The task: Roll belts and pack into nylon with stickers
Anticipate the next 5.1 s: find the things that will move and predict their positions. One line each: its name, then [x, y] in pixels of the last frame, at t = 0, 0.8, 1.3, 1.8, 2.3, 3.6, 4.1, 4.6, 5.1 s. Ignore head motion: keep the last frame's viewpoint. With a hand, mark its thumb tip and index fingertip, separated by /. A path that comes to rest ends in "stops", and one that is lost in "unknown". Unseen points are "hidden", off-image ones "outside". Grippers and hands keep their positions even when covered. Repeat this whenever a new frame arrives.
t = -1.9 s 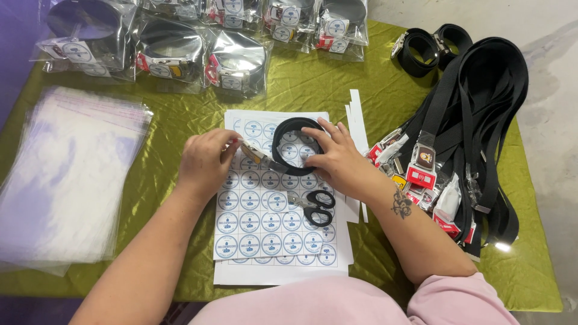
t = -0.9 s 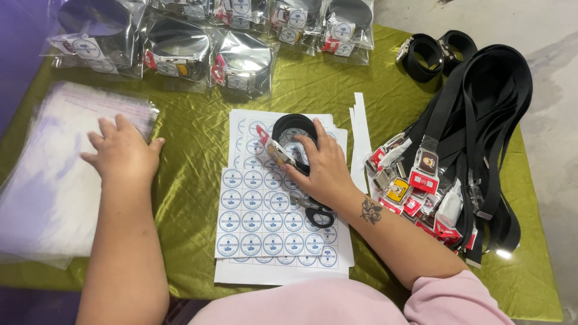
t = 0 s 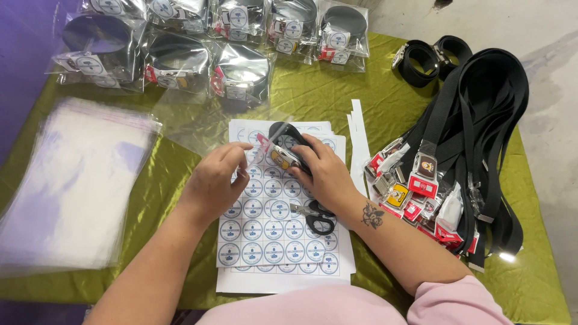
coiled black belt with yellow buckle and red tag: [286, 148] [283, 147] [283, 156] [292, 162] [295, 155] [270, 158] [261, 165] [275, 154] [258, 149]
clear plastic bag: [212, 126] [215, 131] [228, 109] [253, 107] [250, 125] [241, 143] [231, 151] [254, 141] [242, 144]
left hand: [241, 169]/[239, 171] [226, 151]/[238, 145] [230, 152]/[236, 125] [252, 160]/[256, 133] [284, 182]/[301, 169] [290, 185]/[269, 145] [263, 169]/[248, 135] [283, 182]/[280, 148] [242, 150]/[259, 144]
right hand: [292, 167]/[293, 148] [292, 165]/[294, 151] [295, 172]/[296, 160] [295, 167]/[292, 164] [305, 149]/[299, 152] [281, 182]/[280, 160] [272, 193]/[274, 174] [283, 182]/[285, 162] [292, 187]/[281, 173]

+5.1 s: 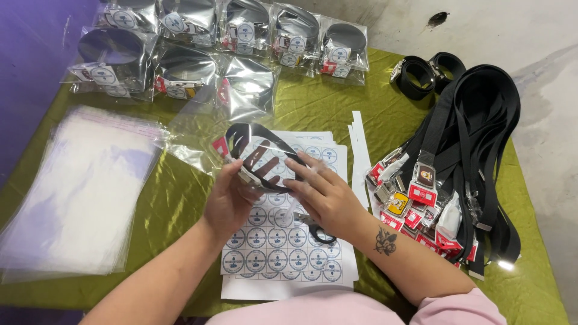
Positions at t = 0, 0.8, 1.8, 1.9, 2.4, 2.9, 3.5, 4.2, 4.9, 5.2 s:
coiled black belt with yellow buckle and red tag: [258, 157] [266, 157] [272, 160] [271, 160] [277, 155] [282, 149] [271, 147] stops
clear plastic bag: [244, 152] [261, 166] [275, 178] [276, 179] [283, 173] [297, 163] [293, 151] [291, 148] stops
small round blue logo sticker: hidden hidden hidden hidden hidden hidden hidden [279, 214] [286, 201] [338, 168]
left hand: [243, 158]/[259, 152] [251, 170]/[260, 139] [285, 200]/[290, 160] [282, 199]/[289, 162] [243, 183]/[268, 153] [219, 141]/[233, 134] [254, 175]/[262, 159] [282, 231]/[281, 206] [278, 208]/[286, 191] [244, 155]/[246, 144]
right hand: [291, 194]/[281, 181] [278, 204]/[281, 181] [284, 203]/[291, 196] [279, 208]/[285, 193] [293, 195]/[294, 187] [304, 180]/[303, 173] [340, 151]/[326, 143] [312, 204]/[305, 197] [290, 205]/[290, 203] [348, 169]/[349, 166]

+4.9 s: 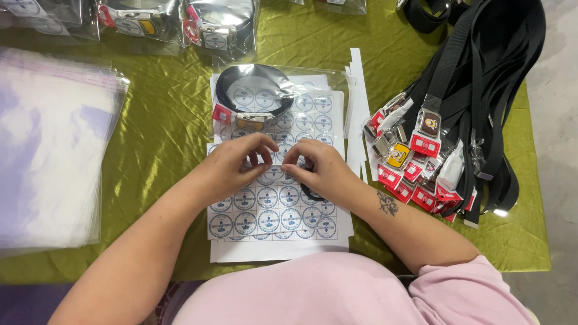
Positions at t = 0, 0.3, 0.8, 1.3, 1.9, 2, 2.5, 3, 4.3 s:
clear plastic bag: [280, 97] [277, 96] [280, 97] [278, 102] [277, 105] [275, 106] [276, 114] [280, 114] [277, 85]
small round blue logo sticker: [277, 162] [338, 124] [345, 109] [330, 95] [276, 130] [272, 130] [254, 132] [256, 134] [265, 117]
left hand: [268, 171]/[277, 150] [224, 110]/[224, 95] [232, 115]/[222, 87] [227, 117]/[221, 87] [229, 130]/[226, 93] [230, 131]/[225, 93] [230, 133]/[226, 95] [230, 133]/[228, 94] [246, 132]/[233, 110]
right hand: [282, 167]/[282, 164] [351, 125]/[351, 120] [356, 111]/[356, 107] [341, 95]/[340, 93] [292, 128]/[287, 122] [286, 128]/[282, 122] [268, 135]/[266, 129] [300, 134]/[277, 134] [385, 53]/[373, 22]

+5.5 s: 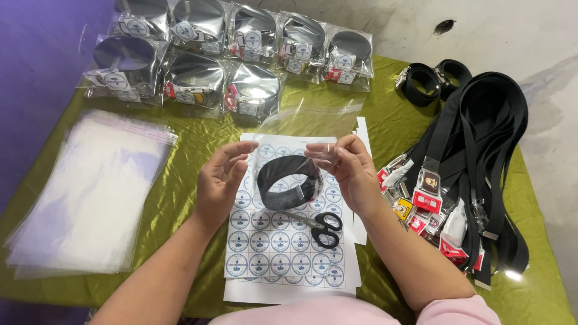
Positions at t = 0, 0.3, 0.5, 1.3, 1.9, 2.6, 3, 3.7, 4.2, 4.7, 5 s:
coiled black belt with yellow buckle and red tag: [289, 182] [288, 181] [279, 174] [275, 179] [276, 182] [280, 189] [296, 153] [283, 163] [282, 158] [306, 83] [305, 95]
clear plastic bag: [296, 158] [294, 158] [290, 156] [282, 155] [280, 160] [281, 178] [298, 148] [283, 163] [280, 156] [306, 86] [305, 98]
left hand: [244, 161]/[253, 145] [250, 166]/[252, 169] [241, 161]/[245, 165] [231, 155]/[232, 164] [229, 159]/[229, 171] [247, 178]/[241, 193] [251, 172]/[252, 139] [246, 154]/[272, 151] [239, 150]/[266, 148] [240, 146]/[261, 145] [243, 146]/[263, 146]
right hand: [341, 149]/[339, 151] [342, 152]/[340, 152] [336, 151]/[335, 151] [328, 159]/[337, 148] [328, 160]/[326, 155] [302, 201]/[306, 160] [330, 157]/[327, 142] [312, 158]/[301, 159] [310, 156]/[304, 156] [330, 88]/[329, 89] [325, 95]/[328, 100]

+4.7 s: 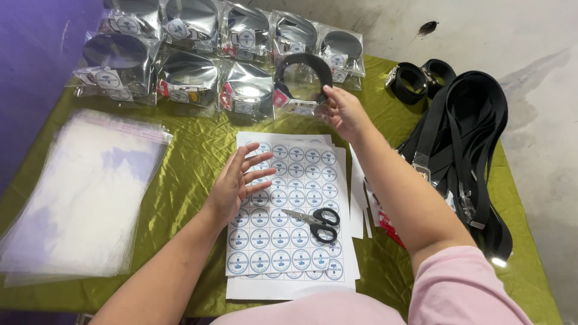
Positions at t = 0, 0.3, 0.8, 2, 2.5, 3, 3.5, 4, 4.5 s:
coiled black belt with yellow buckle and red tag: [302, 83] [299, 95] [298, 94] [300, 101] stops
clear plastic bag: [302, 86] [299, 97] [298, 98] [300, 104] stops
black belt with silver buckle: hidden hidden hidden hidden hidden hidden [453, 145] [485, 119] [370, 123]
left hand: [239, 147]/[258, 146] [241, 146]/[260, 146] [240, 147]/[261, 147] [241, 147]/[259, 147] [245, 151]/[259, 149] [243, 149]/[258, 148] [243, 149]/[258, 149] [246, 155]/[260, 152] [280, 181]/[294, 169]
right hand: [324, 88]/[323, 89] [318, 95]/[320, 99] [316, 91]/[321, 97] [310, 125]/[315, 101] [440, 151]/[430, 139] [408, 166]/[424, 146] [417, 156]/[444, 135] [493, 110]/[492, 104] [346, 151]/[343, 148]

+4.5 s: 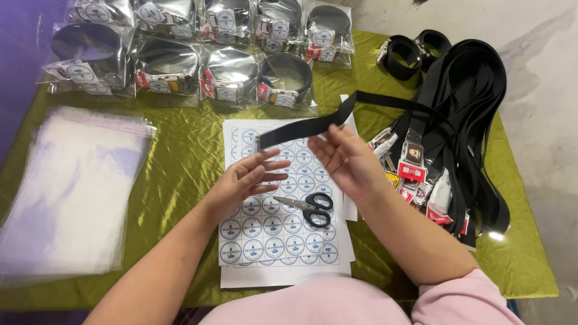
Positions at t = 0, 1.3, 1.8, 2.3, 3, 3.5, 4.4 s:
black belt with silver buckle: [357, 99] [315, 156] [314, 150] [291, 162] [274, 176] [268, 160] [231, 199]
left hand: [265, 165]/[281, 152] [241, 157]/[241, 151] [268, 199]/[266, 183] [228, 165]/[227, 164] [238, 174]/[236, 177] [227, 168]/[228, 148] [271, 215]/[267, 215]
right hand: [334, 131]/[330, 127] [275, 198]/[271, 190] [273, 198]/[271, 195] [317, 161]/[318, 158] [307, 176]/[310, 171] [333, 166]/[336, 159] [374, 139]/[372, 134]

